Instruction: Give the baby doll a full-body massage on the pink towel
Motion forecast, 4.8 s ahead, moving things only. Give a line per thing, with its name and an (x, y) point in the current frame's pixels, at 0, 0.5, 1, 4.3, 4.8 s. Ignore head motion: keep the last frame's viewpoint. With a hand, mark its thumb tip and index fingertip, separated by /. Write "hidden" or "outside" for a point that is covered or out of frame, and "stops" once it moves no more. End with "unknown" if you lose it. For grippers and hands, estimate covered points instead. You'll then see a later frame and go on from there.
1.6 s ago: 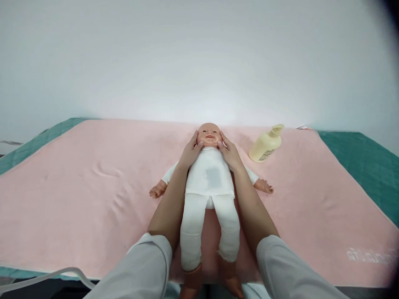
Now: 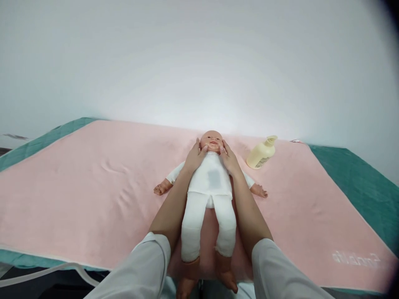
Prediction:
left hand: (207, 145)/(198, 138) (186, 154)/(188, 149) (176, 182)/(182, 178) (234, 132)/(244, 127) (260, 126)/(264, 127)
right hand: (220, 145)/(222, 140) (228, 153)/(232, 145) (250, 193)/(240, 189) (263, 128)/(262, 129) unknown

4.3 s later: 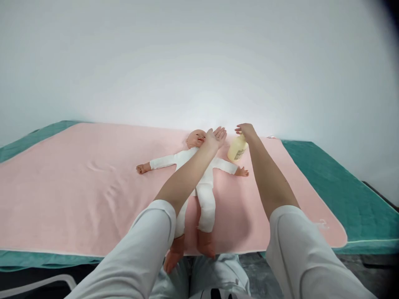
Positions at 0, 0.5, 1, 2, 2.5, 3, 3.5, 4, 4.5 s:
baby doll in white outfit: (201, 179) (201, 179) (201, 179) (201, 179) (201, 179) (201, 179) (201, 179) (201, 179) (193, 174)
left hand: (212, 129)/(221, 125) (234, 124)/(238, 124) (241, 123)/(242, 133) (207, 136)/(214, 141) (195, 138)/(196, 128) (184, 139)/(183, 127) (186, 142)/(203, 138) (155, 147)/(179, 162) (197, 173)/(202, 188)

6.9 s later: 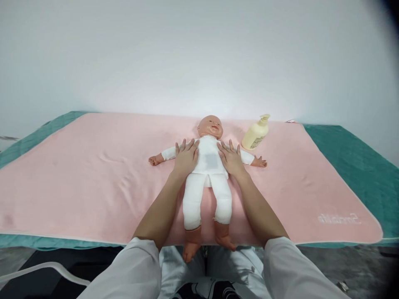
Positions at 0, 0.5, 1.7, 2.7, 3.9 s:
left hand: (197, 150)/(199, 141) (215, 162)/(221, 165) unknown
right hand: (219, 152)/(216, 143) (220, 152)/(217, 143) (210, 166)/(199, 165) (220, 152)/(217, 144) (220, 152)/(217, 144)

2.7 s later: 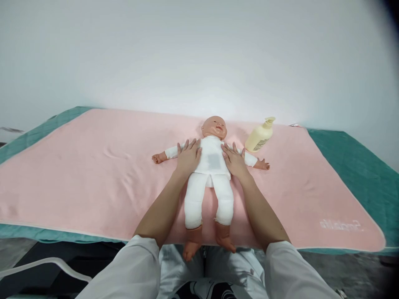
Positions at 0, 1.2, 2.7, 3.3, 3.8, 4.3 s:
left hand: (200, 148)/(200, 140) (208, 153)/(210, 143) (203, 150)/(206, 142) (196, 146)/(197, 138) (168, 163)/(153, 154) (169, 159)/(157, 152)
right hand: (224, 152)/(221, 145) (223, 152)/(220, 144) (223, 152)/(219, 145) (231, 149)/(227, 143) (260, 162)/(275, 160) (263, 158)/(278, 159)

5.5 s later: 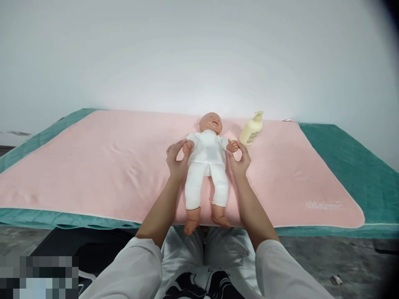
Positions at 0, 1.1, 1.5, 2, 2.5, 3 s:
left hand: (190, 151)/(186, 143) (204, 161)/(203, 150) (171, 146)/(166, 140) (164, 148)/(156, 151) (164, 148)/(156, 145) (182, 146)/(175, 138)
right hand: (229, 151)/(236, 142) (216, 159)/(213, 153) (241, 148)/(253, 141) (258, 149)/(260, 151) (256, 150)/(260, 149) (230, 155)/(233, 145)

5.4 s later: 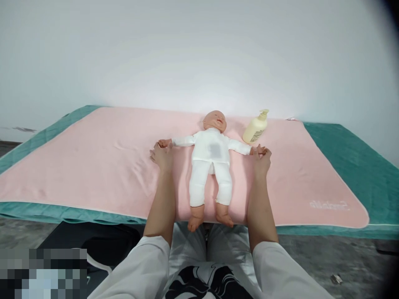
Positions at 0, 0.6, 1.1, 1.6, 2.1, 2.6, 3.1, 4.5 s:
left hand: (170, 143)/(161, 142) (202, 145)/(198, 137) (212, 150)/(217, 151) (211, 150)/(213, 147) (176, 136)/(168, 128) (172, 140)/(163, 144) (171, 136)/(161, 131) (202, 147)/(202, 141)
right hand: (256, 149)/(263, 148) (234, 153)/(237, 146) (224, 157)/(220, 154) (225, 156)/(225, 151) (257, 147)/(267, 140) (257, 149)/(262, 152) (258, 148)/(269, 142) (233, 155)/(236, 145)

